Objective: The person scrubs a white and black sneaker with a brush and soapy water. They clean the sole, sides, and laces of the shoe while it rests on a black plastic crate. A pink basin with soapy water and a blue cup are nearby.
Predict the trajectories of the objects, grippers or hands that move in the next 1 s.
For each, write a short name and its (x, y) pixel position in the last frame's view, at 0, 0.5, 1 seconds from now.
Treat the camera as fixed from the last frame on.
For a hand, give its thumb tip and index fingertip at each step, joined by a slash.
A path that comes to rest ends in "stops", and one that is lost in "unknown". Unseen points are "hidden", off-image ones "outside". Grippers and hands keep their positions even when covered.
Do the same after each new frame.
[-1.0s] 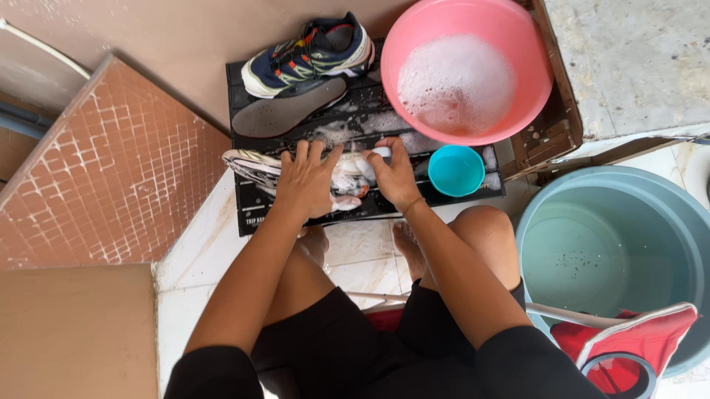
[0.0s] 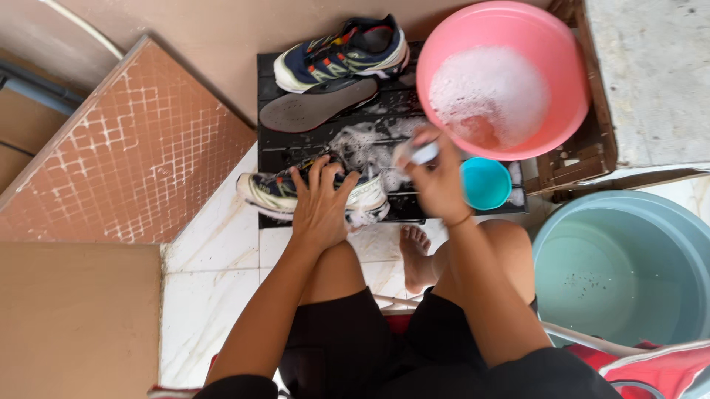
white scrub brush: (419, 154) (394, 170) (381, 176)
left hand: (360, 221)/(354, 177) (346, 214)/(357, 171) (356, 218)/(354, 174)
right hand: (401, 159)/(418, 143) (383, 169)/(394, 166) (357, 182)/(382, 168)

